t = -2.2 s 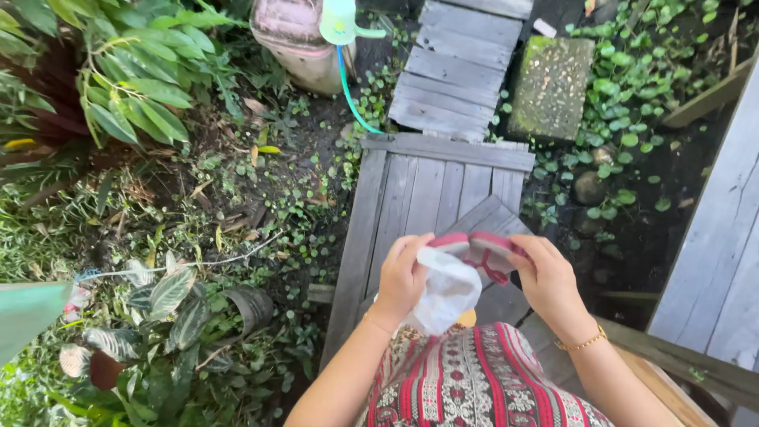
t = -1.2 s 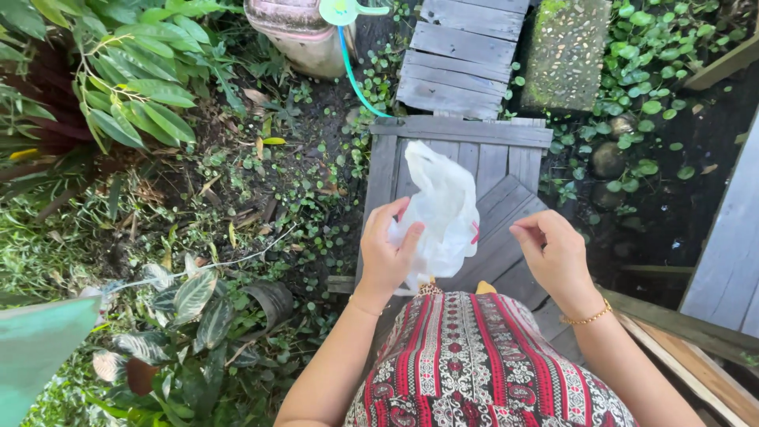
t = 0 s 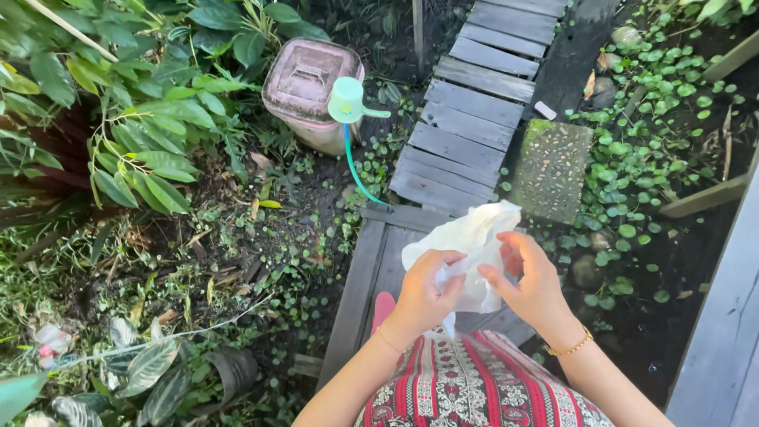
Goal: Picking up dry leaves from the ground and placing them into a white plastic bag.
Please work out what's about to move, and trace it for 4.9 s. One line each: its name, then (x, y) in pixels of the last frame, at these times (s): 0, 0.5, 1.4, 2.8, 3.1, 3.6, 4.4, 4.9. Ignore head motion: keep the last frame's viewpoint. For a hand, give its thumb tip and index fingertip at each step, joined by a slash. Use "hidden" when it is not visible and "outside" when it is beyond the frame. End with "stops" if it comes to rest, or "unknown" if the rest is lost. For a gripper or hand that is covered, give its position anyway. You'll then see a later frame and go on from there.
white plastic bag: (467, 255) (492, 244) (507, 214) outside outside outside outside outside
left hand: (460, 278)/(461, 258) (481, 265)/(481, 245) (492, 228)/(496, 214) outside outside outside outside outside
right hand: (482, 271)/(500, 239) (510, 254)/(518, 233) (518, 231)/(521, 210) (566, 12)/outside outside outside outside outside

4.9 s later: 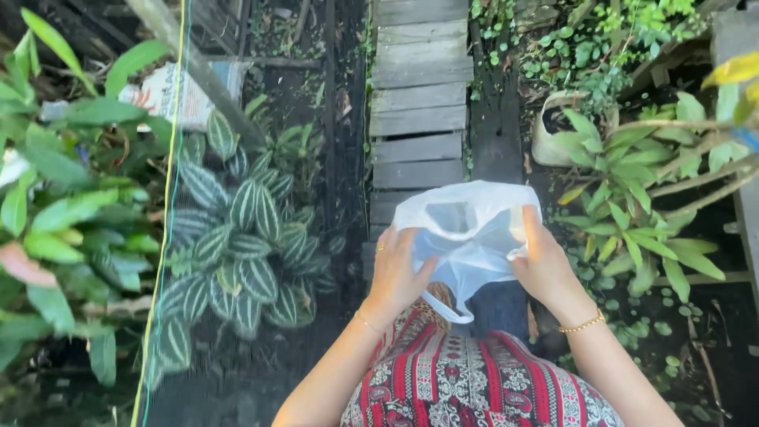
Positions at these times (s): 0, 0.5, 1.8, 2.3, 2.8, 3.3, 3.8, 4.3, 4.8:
white plastic bag: (465, 237) (433, 87) outside outside outside outside outside outside outside
left hand: (434, 260)/(420, 227) (421, 99)/(386, 45) outside outside outside outside outside outside outside
right hand: (515, 253)/(525, 206) (476, 110)/(466, 55) outside outside outside outside outside outside outside

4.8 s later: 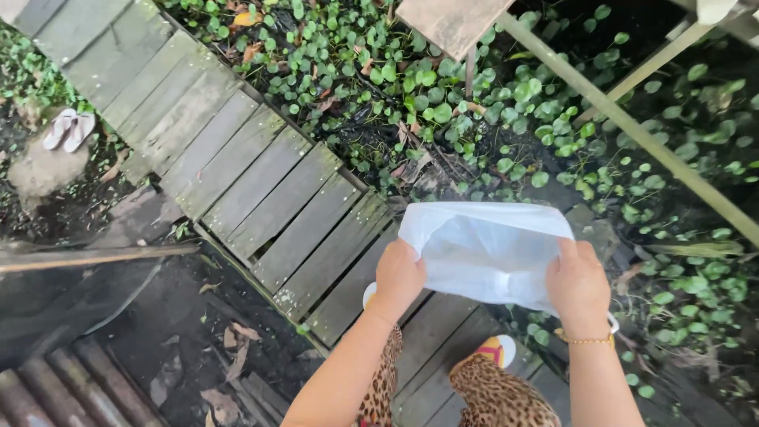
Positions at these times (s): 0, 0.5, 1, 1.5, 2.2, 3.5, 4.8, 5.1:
white plastic bag: (489, 254) (467, 214) (472, 208) (473, 231) (480, 228) (462, 221) stops
left hand: (419, 258)/(412, 249) (424, 219)/(419, 213) (457, 217)/(452, 200) (463, 238)/(458, 217) (469, 230)/(465, 212) (448, 229)/(445, 215) stops
right hand: (557, 260)/(557, 237) (509, 227)/(514, 209) (483, 220)/(473, 210) (488, 243)/(474, 225) (489, 241)/(490, 218) (476, 281)/(474, 270) stops

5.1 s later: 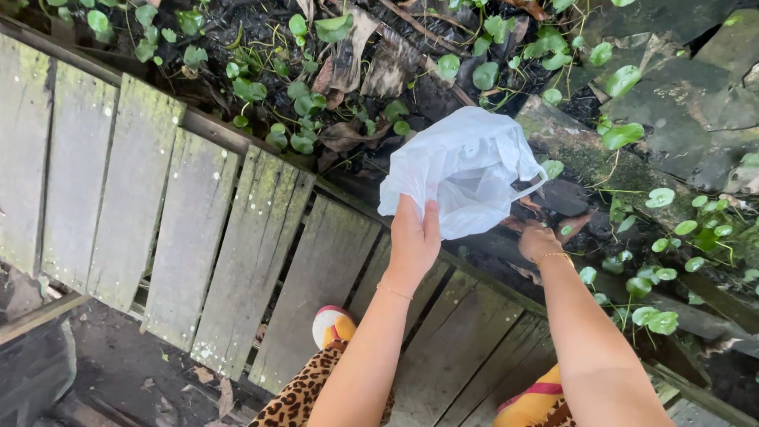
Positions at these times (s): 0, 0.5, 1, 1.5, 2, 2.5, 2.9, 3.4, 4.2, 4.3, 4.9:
white plastic bag: (460, 172) (453, 166) (448, 171) (432, 178) (492, 216) (477, 224) (499, 207) (505, 196) (513, 190) (512, 188) (539, 186)
long light-brown dry leaf: (515, 224) (521, 205) (578, 193) (584, 193) (530, 206) (512, 206) (517, 206) (501, 206) (510, 207) (509, 202) (530, 193)
left hand: (432, 202)/(417, 170) (424, 196)/(408, 165) (406, 197)/(386, 166) (404, 201)/(387, 177) (449, 221)/(436, 184) (479, 230)/(475, 187) (473, 225)/(463, 179) (461, 218)/(445, 174) (463, 215)/(460, 182) (468, 218)/(467, 184) (481, 219)/(485, 191)
right hand: (526, 238)/(514, 218) (534, 216)/(534, 206) (611, 199)/(613, 197) (622, 194)/(620, 194) (570, 202)/(564, 201) (537, 202)/(531, 198) (550, 196)/(554, 181) (579, 196)/(589, 194) (614, 199)/(617, 194) (610, 210)/(611, 205) (567, 233)/(580, 217)

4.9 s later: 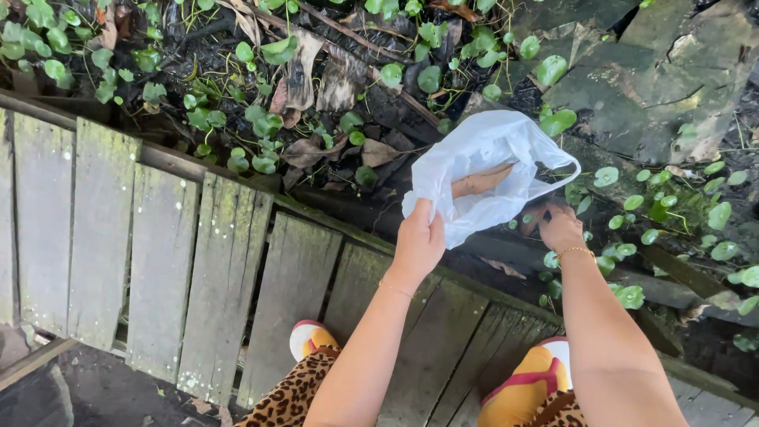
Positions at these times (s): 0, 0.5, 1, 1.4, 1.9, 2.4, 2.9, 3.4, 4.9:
white plastic bag: (486, 174) (486, 172) (478, 174) (470, 171) (436, 174) (426, 182) (418, 177) (426, 178) (366, 170)
long light-brown dry leaf: (479, 183) (480, 179) (474, 181) (466, 179) (436, 187) (427, 195) (413, 203) hidden (399, 182)
small dark-brown dry leaf: (533, 218) (530, 218) (527, 219) (534, 205) (543, 187) (486, 180) (389, 224) hidden (326, 224)
left hand: (437, 213)/(437, 186) (438, 211)/(438, 182) (434, 215)/(433, 181) (425, 210)/(423, 182) (400, 211)/(393, 183) (392, 215)/(386, 190) (390, 220)/(384, 188) (395, 223)/(396, 203) (304, 225)/(293, 217)
right hand: (538, 218)/(549, 201) (539, 214)/(546, 191) (537, 208)/(544, 191) (545, 200)/(543, 186) (568, 187)/(560, 161) (538, 170)/(520, 141) (449, 206)/(417, 189) (457, 208)/(420, 194) (415, 117)/(414, 92)

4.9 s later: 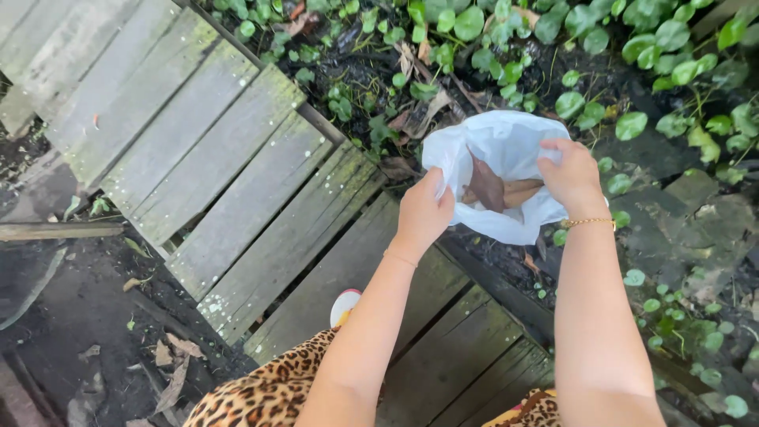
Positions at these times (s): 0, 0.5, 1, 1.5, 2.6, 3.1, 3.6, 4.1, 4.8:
white plastic bag: (498, 176) (577, 135) (558, 126) (507, 87) (379, 52) (367, 46) (368, 21) (376, 47) (400, 71)
long light-brown dry leaf: (519, 192) (575, 166) (559, 154) (495, 119) (380, 68) (375, 65) (375, 41) (378, 62) (399, 84)
small dark-brown dry leaf: (485, 185) (548, 147) (527, 139) (471, 93) (350, 72) (339, 64) (335, 43) (345, 57) (372, 84)
left hand: (450, 188)/(444, 179) (544, 138)/(525, 111) (501, 123)/(519, 107) (453, 50)/(473, 27) (326, 54)/(324, 19) (323, 53)/(313, 15) (312, 30)/outside (323, 53)/(331, 18) (351, 77)/(354, 49)
right hand: (540, 159)/(543, 145) (595, 131)/(623, 95) (599, 113)/(595, 90) (553, 102)/(563, 77) (427, 21)/(427, 11) (407, 18)/(405, 12) outside (424, 43)/(426, 33) (469, 95)/(477, 88)

